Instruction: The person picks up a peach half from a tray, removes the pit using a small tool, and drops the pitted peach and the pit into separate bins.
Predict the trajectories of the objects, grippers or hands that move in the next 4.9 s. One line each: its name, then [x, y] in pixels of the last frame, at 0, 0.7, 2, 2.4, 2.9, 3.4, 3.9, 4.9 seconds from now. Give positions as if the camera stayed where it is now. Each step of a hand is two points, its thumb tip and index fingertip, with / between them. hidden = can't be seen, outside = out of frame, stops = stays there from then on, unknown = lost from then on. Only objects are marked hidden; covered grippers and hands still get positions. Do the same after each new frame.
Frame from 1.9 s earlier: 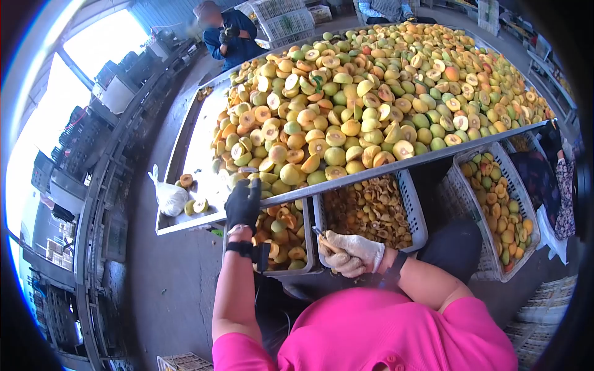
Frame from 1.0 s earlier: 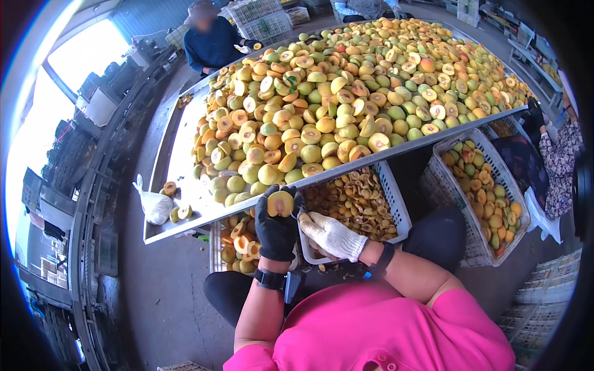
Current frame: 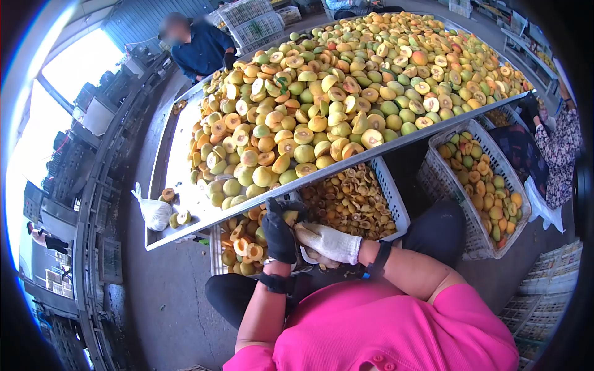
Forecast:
small metal pitting tool: [299, 225] [296, 235] [292, 210] [296, 212] [297, 218] [296, 219] [292, 225] [296, 235]
yellow peach half: [290, 218] [262, 224] hidden hidden hidden hidden hidden hidden
orange peach half: hidden hidden [273, 199] [286, 207] [289, 214] [289, 217] [287, 221] [292, 223]
left hand: [274, 202]/[294, 203] [249, 213]/[259, 207] [280, 200]/[271, 182] [291, 205]/[288, 190] [296, 214]/[293, 200] [281, 203]/[289, 200] [271, 202]/[290, 203] [276, 204]/[299, 213]
right hand: [297, 232]/[304, 250] [307, 228]/[307, 249] [297, 223]/[295, 221] [297, 222]/[304, 221] [297, 228]/[303, 226] [297, 220]/[302, 244] [297, 226]/[307, 251] [294, 239]/[304, 257]

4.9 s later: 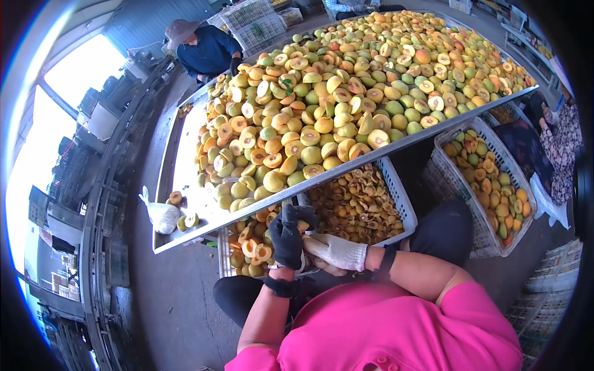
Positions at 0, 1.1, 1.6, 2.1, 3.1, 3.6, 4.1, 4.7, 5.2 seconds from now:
small metal pitting tool: [304, 236] [310, 233] [309, 224] [306, 217] [310, 210] [320, 203] [310, 215] [307, 222] [308, 227]
orange peach half: [301, 224] [262, 235] hidden hidden hidden hidden hidden hidden hidden
yellow peach half: hidden hidden [249, 182] [262, 195] [304, 209] [304, 212] [303, 211] [301, 218] [303, 219]
left hand: [285, 206]/[308, 214] [249, 219]/[253, 213] [243, 182]/[254, 173] [260, 196]/[259, 182] [308, 208]/[306, 199] [306, 207]/[305, 196] [303, 206]/[301, 196] [296, 208]/[301, 201] [283, 204]/[305, 207]
right hand: [303, 240]/[313, 258] [318, 223]/[316, 246] [314, 216]/[310, 239] [311, 212]/[311, 233] [313, 211]/[312, 226] [322, 205]/[324, 223] [312, 222]/[314, 223] [307, 231]/[307, 236] [307, 230]/[317, 249]

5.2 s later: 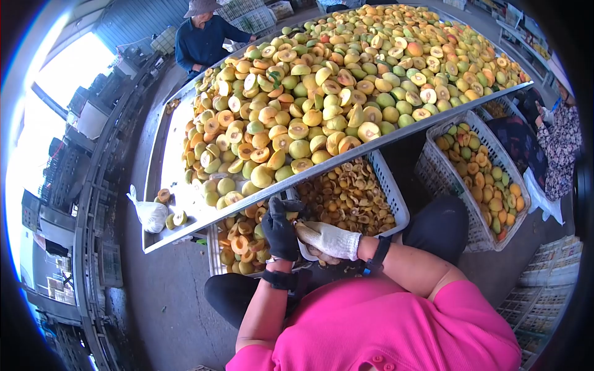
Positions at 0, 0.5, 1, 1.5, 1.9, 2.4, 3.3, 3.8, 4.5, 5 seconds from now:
small metal pitting tool: [297, 224] [294, 228] [297, 239] [305, 219] [299, 219] [292, 223] [298, 214] [296, 219] [295, 236] [298, 237]
yellow peach half: [234, 198] [234, 198] [234, 198] [234, 198] [226, 186] [271, 208] [291, 210] [289, 215] [293, 228] [272, 224]
left hand: [270, 201]/[293, 203] [272, 203]/[293, 207] [271, 203]/[291, 209] [224, 214]/[221, 204] [237, 196]/[233, 188] [282, 208]/[271, 198] [279, 203]/[288, 194] [264, 204]/[282, 199] [284, 210]/[303, 224] [250, 209]/[266, 211]
right hand: [296, 227]/[306, 247] [298, 228]/[308, 247] [301, 229]/[304, 252] [311, 210]/[308, 232] [305, 211]/[302, 234] [299, 216]/[300, 237] [300, 228]/[299, 224] [297, 225]/[304, 246] [296, 236]/[306, 257] [307, 225]/[309, 251]

